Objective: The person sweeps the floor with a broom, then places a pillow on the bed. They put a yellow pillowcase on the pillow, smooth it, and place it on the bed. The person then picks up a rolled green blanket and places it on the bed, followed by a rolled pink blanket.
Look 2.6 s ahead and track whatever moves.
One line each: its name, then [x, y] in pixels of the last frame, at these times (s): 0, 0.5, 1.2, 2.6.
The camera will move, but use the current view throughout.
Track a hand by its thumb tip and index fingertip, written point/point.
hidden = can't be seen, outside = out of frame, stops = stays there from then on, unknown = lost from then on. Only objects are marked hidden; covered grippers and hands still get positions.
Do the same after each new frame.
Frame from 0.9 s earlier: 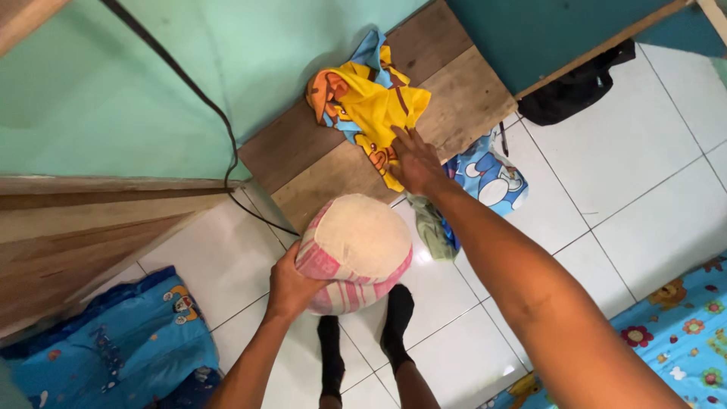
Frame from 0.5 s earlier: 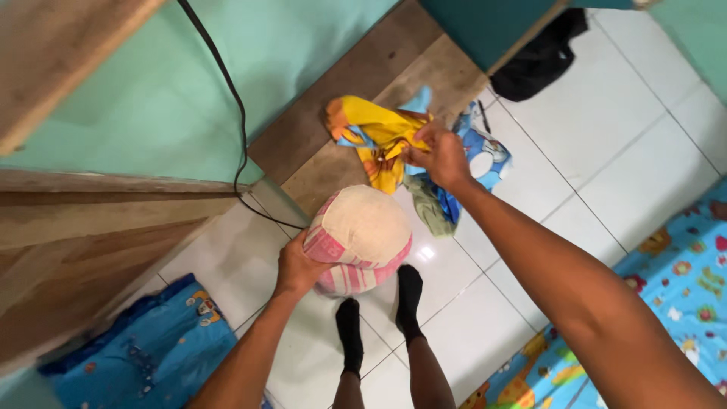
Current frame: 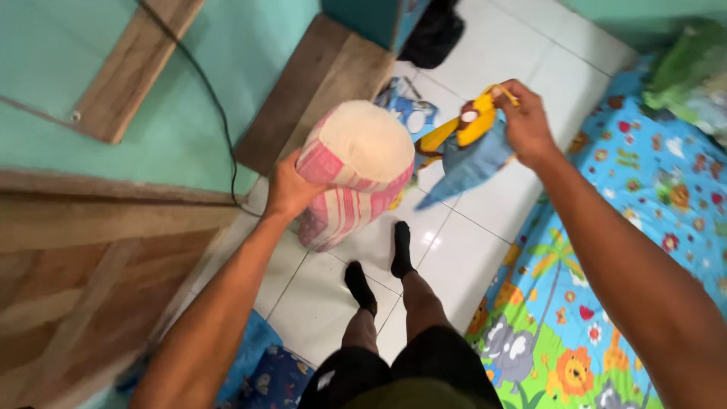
pink striped bolster pillow: [354, 170] [577, 172] outside [718, 285]
yellow and blue pillowcase: [466, 145] [725, 232] outside [695, 322]
left hand: [338, 185]/[313, 154] [575, 166]/[564, 113] outside [671, 267]/[700, 255]
right hand: [493, 94]/[489, 101] outside outside [709, 301]/outside

